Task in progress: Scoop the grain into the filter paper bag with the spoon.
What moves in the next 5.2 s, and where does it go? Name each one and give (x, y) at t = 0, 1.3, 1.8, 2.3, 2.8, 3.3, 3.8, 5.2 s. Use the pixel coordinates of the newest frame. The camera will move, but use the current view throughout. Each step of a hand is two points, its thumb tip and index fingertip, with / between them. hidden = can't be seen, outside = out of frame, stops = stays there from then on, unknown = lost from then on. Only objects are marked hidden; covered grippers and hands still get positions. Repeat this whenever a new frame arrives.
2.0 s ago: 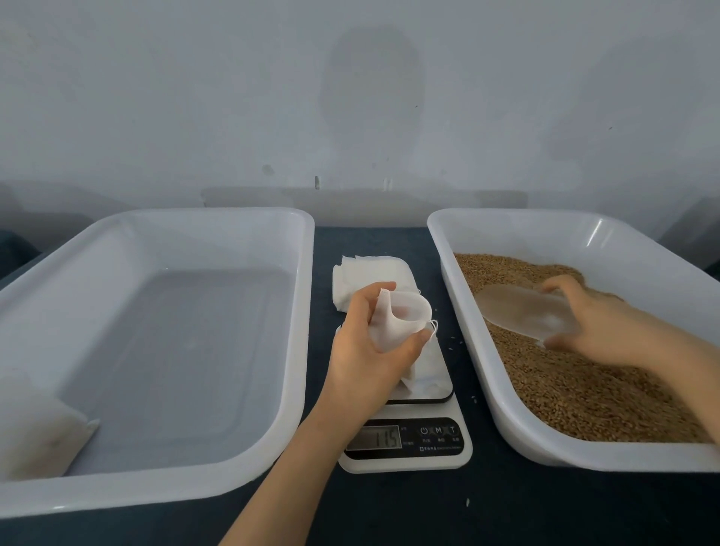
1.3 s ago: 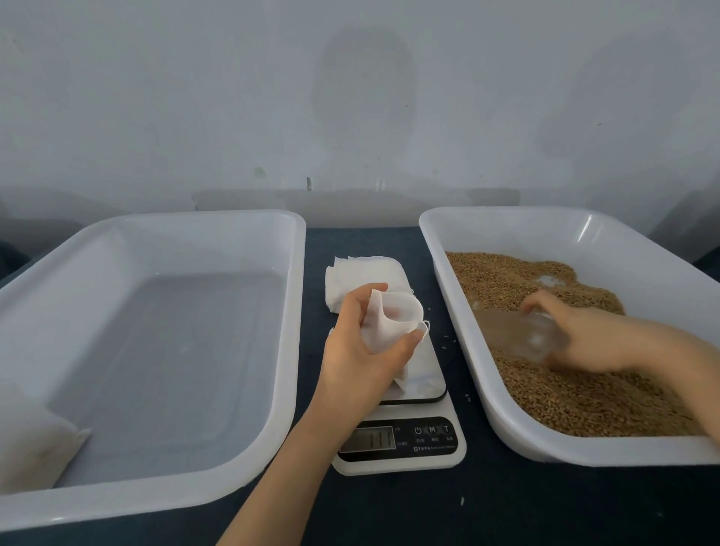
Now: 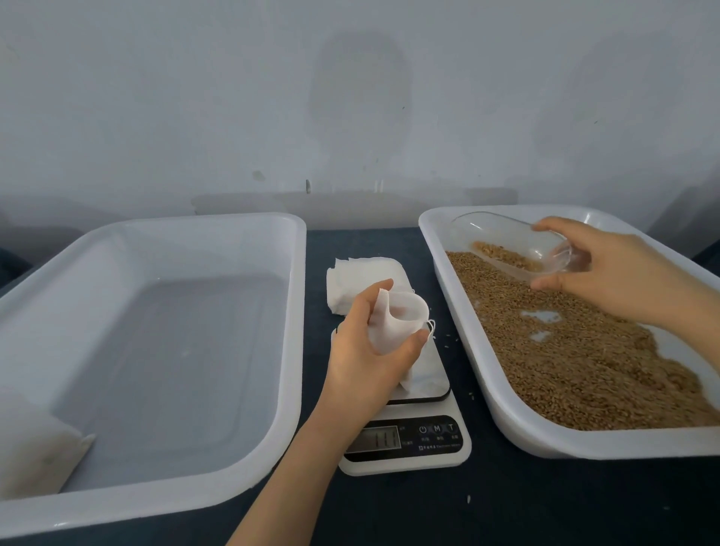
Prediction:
clear plastic scoop: (538, 250) (462, 254) (438, 250) (549, 287) (552, 305) (536, 329) (539, 321) (479, 259)
left hand: (426, 329)/(397, 282) (428, 330)/(390, 275) (414, 319)/(380, 275) (418, 323)/(382, 276) (420, 325)/(383, 277) (420, 326)/(385, 278) (419, 326)/(384, 278) (416, 325)/(395, 297)
right hand: (530, 290)/(519, 225) (504, 265)/(440, 226) (506, 200)/(436, 192) (541, 315)/(556, 260) (565, 299)/(552, 277) (557, 312)/(522, 299) (551, 311)/(527, 302) (497, 227)/(461, 239)

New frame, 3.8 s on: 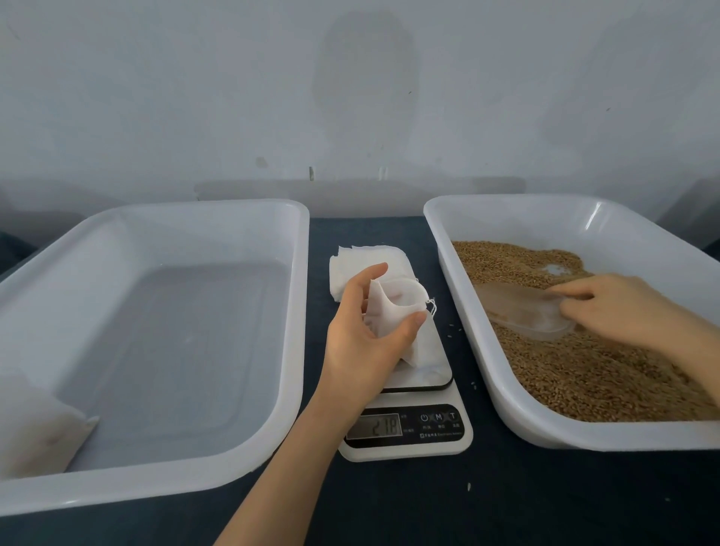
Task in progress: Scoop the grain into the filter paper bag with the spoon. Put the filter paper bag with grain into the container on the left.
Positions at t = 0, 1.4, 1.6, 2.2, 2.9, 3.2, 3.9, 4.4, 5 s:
clear plastic scoop: (544, 312) (484, 247) (481, 248) (461, 247) (561, 300) (557, 319) (577, 321) stops
left hand: (422, 314)/(387, 265) (419, 313)/(398, 285) (421, 310)/(398, 286) (421, 309)/(396, 279) (416, 299)/(401, 284) (382, 292)/(397, 295) (364, 285)/(374, 292) (361, 287)/(373, 296) (356, 289)/(374, 309)
right hand: (556, 302)/(532, 293) (505, 213)/(467, 226) (495, 208)/(459, 218) (464, 196)/(427, 208) (576, 292)/(561, 287) (575, 313)/(563, 311) (407, 284)/(413, 282) (419, 288)/(419, 289) (422, 282)/(421, 284)

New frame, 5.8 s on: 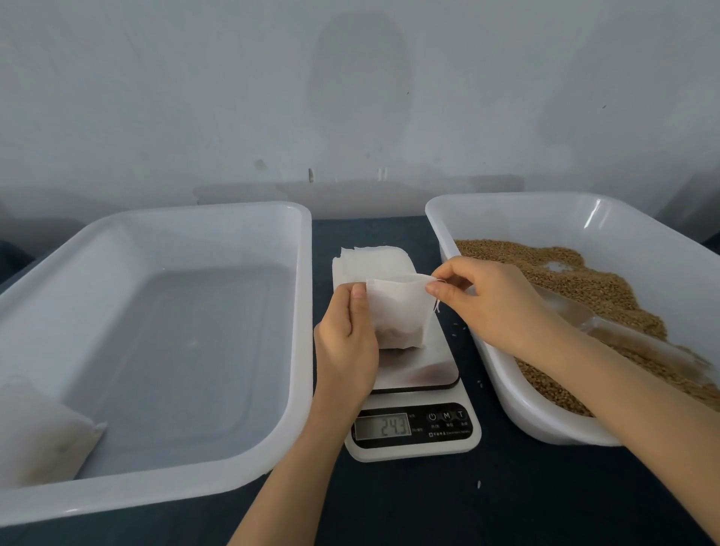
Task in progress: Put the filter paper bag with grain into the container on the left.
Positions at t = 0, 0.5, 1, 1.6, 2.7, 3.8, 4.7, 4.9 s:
white filter paper bag: (398, 312) (398, 311) (398, 312) (403, 311) (423, 318) (66, 365) (36, 437) (66, 433)
left hand: (355, 288)/(374, 307) (356, 287)/(374, 304) (355, 287)/(375, 304) (411, 305)/(400, 296) (409, 310)/(413, 310) (91, 333)/(106, 375) (21, 413)/(1, 396) (161, 298)/(148, 285)
right hand: (427, 281)/(426, 287) (427, 282)/(426, 287) (427, 282)/(426, 288) (428, 283)/(427, 289) (421, 299)/(419, 302) (434, 270)/(410, 266) (433, 277)/(412, 277) (434, 279)/(414, 286)

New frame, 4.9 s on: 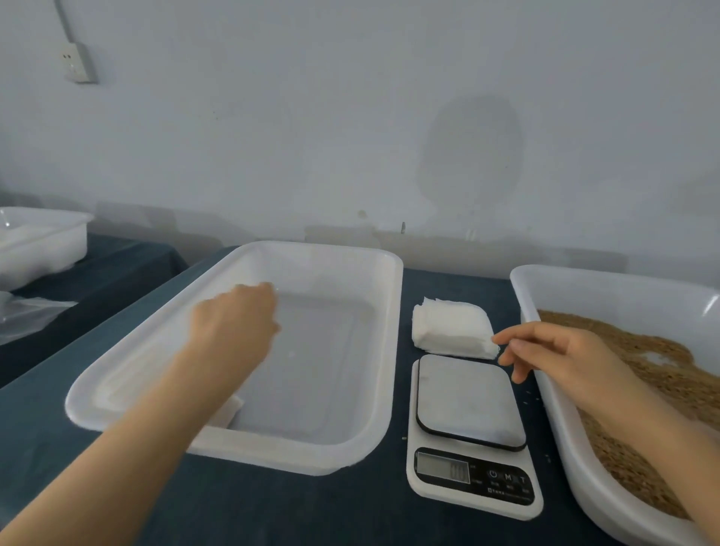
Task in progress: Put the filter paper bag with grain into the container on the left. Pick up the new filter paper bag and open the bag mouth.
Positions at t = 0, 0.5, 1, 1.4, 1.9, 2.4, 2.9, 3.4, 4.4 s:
white filter paper bag: hidden hidden (469, 322) (513, 305) (499, 361) (510, 385) (483, 344) (459, 339) (479, 333)
left hand: (287, 314)/(280, 302) (435, 339)/(451, 316) (434, 321)/(440, 317) (497, 341)/(503, 316) (493, 365)/(507, 350) (481, 355)/(499, 361) (488, 361)/(488, 368) (487, 360)/(489, 369) (448, 339)/(449, 342)
right hand: (510, 343)/(491, 345) (507, 343)/(488, 346) (504, 340)/(485, 344) (517, 325)/(499, 326) (511, 323)/(503, 313) (505, 328)/(497, 323) (480, 347)/(482, 338) (483, 345)/(482, 339) (499, 334)/(491, 336)

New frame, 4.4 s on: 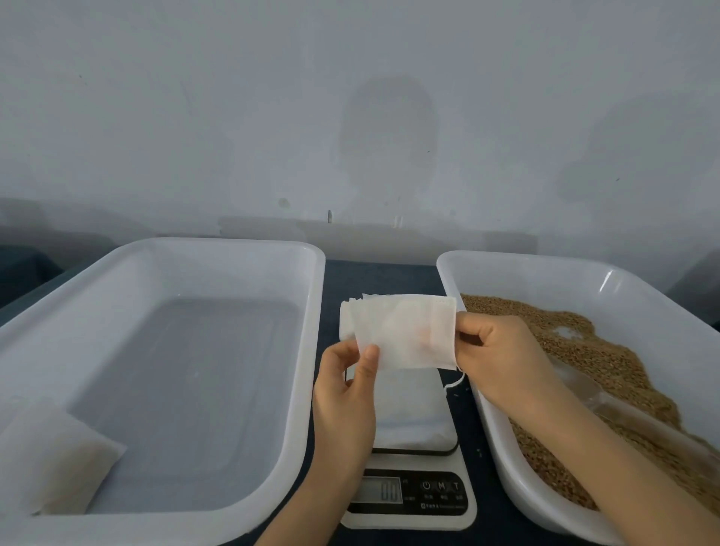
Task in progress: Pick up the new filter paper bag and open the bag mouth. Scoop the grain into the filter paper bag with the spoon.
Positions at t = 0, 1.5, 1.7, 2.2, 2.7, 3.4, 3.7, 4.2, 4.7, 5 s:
clear plastic scoop: (588, 393) (573, 389) (568, 392) (566, 384) (556, 395) (567, 358) (556, 331) (503, 346) (496, 348) (488, 344)
white filter paper bag: (405, 332) (407, 369) (404, 369) (404, 370) (402, 370) (404, 370) (405, 367) (407, 367) (415, 373) (412, 371)
left hand: (372, 343)/(375, 344) (437, 395)/(408, 331) (434, 393)/(406, 333) (433, 390)/(406, 336) (429, 391)/(405, 336) (435, 394)/(405, 332) (436, 393)/(409, 330) (441, 391)/(410, 324) (447, 404)/(421, 332) (446, 393)/(417, 333)
right hand: (426, 332)/(417, 335) (568, 388)/(607, 409) (579, 398)/(605, 407) (574, 389)/(545, 353) (566, 395)/(528, 365) (578, 348)/(561, 353) (556, 308)/(546, 326) (514, 301)/(496, 316) (498, 294)/(480, 304) (493, 290)/(479, 305)

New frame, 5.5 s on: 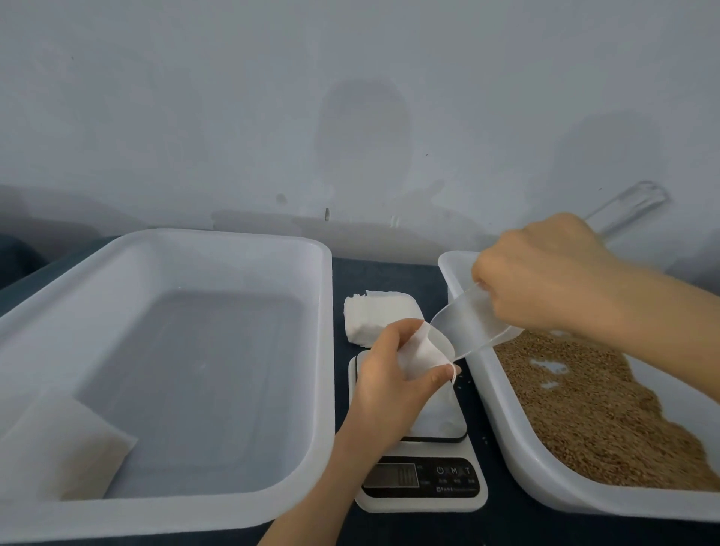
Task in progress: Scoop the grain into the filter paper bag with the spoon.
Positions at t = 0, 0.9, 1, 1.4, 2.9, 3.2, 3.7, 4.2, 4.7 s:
clear plastic scoop: (486, 317) (521, 292) (535, 294) (564, 326) (565, 379) (563, 375) (560, 388) (569, 379) (572, 346)
right hand: (506, 269)/(513, 282) (541, 262)/(534, 275) (550, 287)/(535, 272) (548, 344)/(559, 291) (597, 363)/(536, 342) (600, 370)/(540, 343) (591, 376)/(531, 357) (609, 375)/(546, 345) (601, 341)/(550, 330)

